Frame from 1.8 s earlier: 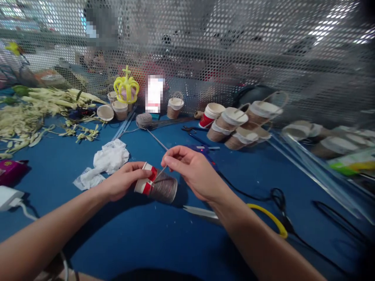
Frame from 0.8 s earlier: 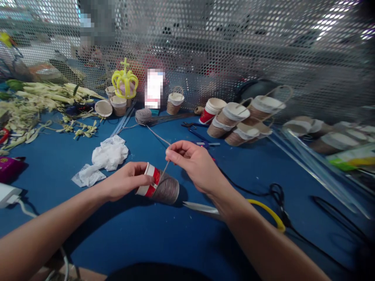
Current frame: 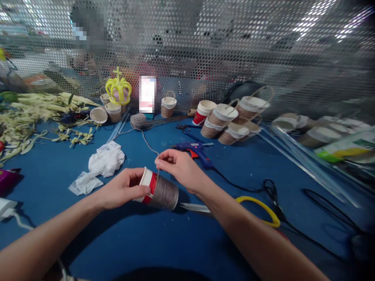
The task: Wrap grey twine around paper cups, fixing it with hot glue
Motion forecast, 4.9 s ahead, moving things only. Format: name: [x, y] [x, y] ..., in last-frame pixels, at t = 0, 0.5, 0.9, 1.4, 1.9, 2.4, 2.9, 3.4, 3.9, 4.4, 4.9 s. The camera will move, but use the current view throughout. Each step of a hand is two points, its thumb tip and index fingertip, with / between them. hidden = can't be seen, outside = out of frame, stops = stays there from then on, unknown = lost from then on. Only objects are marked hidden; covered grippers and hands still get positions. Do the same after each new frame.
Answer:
red paper cup wrapped in grey twine: [159, 191] [161, 190] [154, 177] [153, 167] [152, 169] [153, 169] [147, 173] [147, 172] [150, 173] [148, 173] [142, 179]
blue hot glue gun: [195, 150] [195, 150] [195, 150] [195, 150] [195, 150] [195, 150] [195, 150] [195, 150] [194, 149] [196, 134] [178, 179]
left hand: [152, 188]/[155, 188] [154, 193]/[161, 190] [147, 177]/[151, 170] [148, 176]/[151, 165] [148, 176]/[150, 168] [148, 179]/[149, 170] [142, 159]/[145, 165] [145, 164]/[145, 168] [146, 168]/[148, 176] [145, 164]/[147, 173] [144, 162]/[144, 170]
right hand: [154, 161]/[157, 162] [152, 166]/[154, 167] [160, 149]/[157, 152] [158, 164]/[157, 160] [157, 168]/[157, 162] [158, 170]/[159, 162] [156, 184]/[150, 169] [152, 185]/[152, 165] [199, 148]/[202, 149] [195, 148]/[198, 142] [176, 187]/[171, 183]

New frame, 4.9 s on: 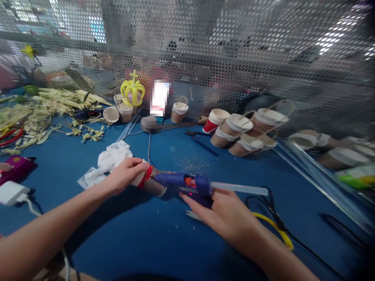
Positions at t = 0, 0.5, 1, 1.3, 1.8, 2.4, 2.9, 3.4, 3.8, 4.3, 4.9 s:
blue hot glue gun: [189, 186] [186, 191] [188, 188] [191, 186] [193, 184] [195, 179] [194, 180] [195, 179] [194, 182] [197, 171] [196, 171]
right hand: [185, 194]/[180, 189] [185, 199]/[181, 199] [188, 196]/[183, 197] [189, 193]/[183, 192] [190, 190]/[185, 192] [190, 187]/[190, 192] [191, 189]/[193, 197] [191, 187]/[189, 191] [190, 191]/[188, 196] [189, 183]/[207, 204] [188, 185]/[206, 205]

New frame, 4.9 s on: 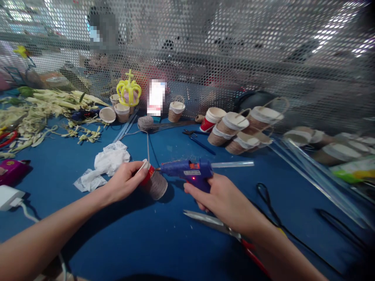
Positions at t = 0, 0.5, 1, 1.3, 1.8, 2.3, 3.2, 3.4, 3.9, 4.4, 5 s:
red paper cup wrapped in grey twine: [154, 182] [154, 182] [154, 183] [155, 185] [156, 184] [159, 190] [160, 191] [161, 192] [154, 172] stops
blue hot glue gun: [192, 171] [207, 148] [197, 152] [198, 156] stops
left hand: [149, 168]/[149, 179] [150, 167]/[149, 179] [151, 169]/[152, 179] [153, 175]/[149, 188] [153, 168]/[153, 174] [156, 178]/[157, 181] [153, 182]/[159, 183] [154, 184]/[160, 182] [146, 158]/[148, 164] [150, 161]/[149, 168] [150, 161]/[149, 167]
right hand: [184, 184]/[202, 204] [200, 157]/[204, 166] [196, 153]/[200, 158] [158, 154]/[154, 166] [164, 155]/[164, 158] [164, 156]/[164, 157] [158, 163]/[158, 166] [156, 165]/[157, 168] [149, 179]/[156, 155] [154, 180]/[156, 159] [155, 181]/[155, 159]

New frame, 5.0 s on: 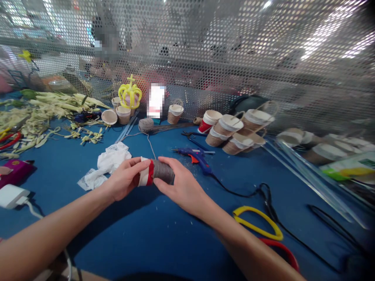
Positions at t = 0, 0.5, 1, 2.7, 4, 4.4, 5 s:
red paper cup wrapped in grey twine: [156, 173] [156, 173] [155, 172] [163, 188] [163, 183] [159, 180] [151, 182]
blue hot glue gun: [196, 155] [196, 155] [196, 155] [193, 153] [196, 156] [206, 162] [195, 193]
left hand: [152, 160]/[151, 166] [152, 161]/[152, 167] [150, 157]/[152, 165] [162, 178]/[165, 179] [161, 178]/[162, 180] [157, 174]/[159, 175] [153, 168]/[152, 176]
right hand: [157, 179]/[157, 159] [158, 178]/[157, 159] [153, 180]/[157, 159] [191, 154]/[191, 153] [200, 165]/[202, 162] [202, 177]/[204, 179] [187, 196]/[186, 203]

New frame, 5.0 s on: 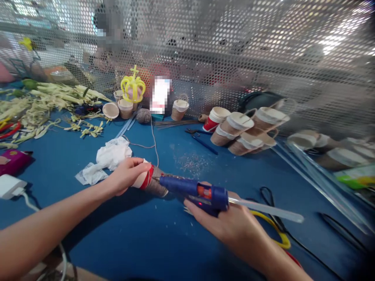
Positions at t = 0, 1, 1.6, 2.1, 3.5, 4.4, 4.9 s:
red paper cup wrapped in grey twine: [151, 180] [151, 181] [153, 182] [152, 182] [158, 185] [155, 185] [156, 180]
blue hot glue gun: [198, 194] [193, 198] [194, 195] [195, 197] [201, 185] [198, 196] [189, 209]
left hand: [154, 165]/[152, 173] [155, 169]/[152, 175] [156, 169]/[155, 177] [156, 171]/[155, 179] [155, 170]/[149, 186] [156, 171]/[159, 183] [156, 173]/[156, 183]
right hand: [190, 197]/[187, 204] [189, 201]/[186, 206] [190, 200]/[188, 205] [194, 198]/[187, 205] [198, 192]/[194, 200] [195, 202]/[189, 208] [193, 213]/[189, 218]

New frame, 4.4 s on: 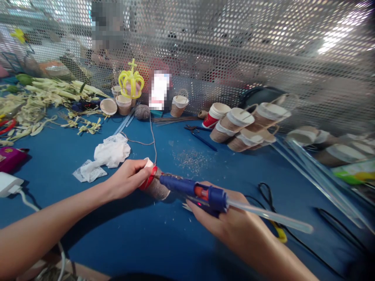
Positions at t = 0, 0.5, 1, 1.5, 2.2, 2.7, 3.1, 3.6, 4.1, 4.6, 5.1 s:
blue hot glue gun: [197, 193] [188, 206] [200, 189] [202, 181] [203, 182] [202, 186] [199, 196] [187, 208] [197, 189] [197, 178] [200, 161]
left hand: [154, 168]/[158, 180] [155, 170]/[154, 180] [154, 168]/[153, 182] [155, 167]/[149, 185] [154, 169]/[152, 185] [154, 168]/[152, 183] [154, 170]/[158, 181] [155, 169]/[157, 182] [153, 167]/[155, 179] [154, 166]/[151, 181] [154, 170]/[151, 183]
right hand: [194, 198]/[188, 205] [191, 210]/[188, 215] [195, 193]/[191, 202] [195, 187]/[194, 194] [194, 190]/[197, 196] [196, 192]/[194, 199] [196, 198]/[192, 206] [188, 211]/[185, 218] [192, 193]/[190, 202] [190, 185]/[189, 190] [193, 170]/[199, 170]

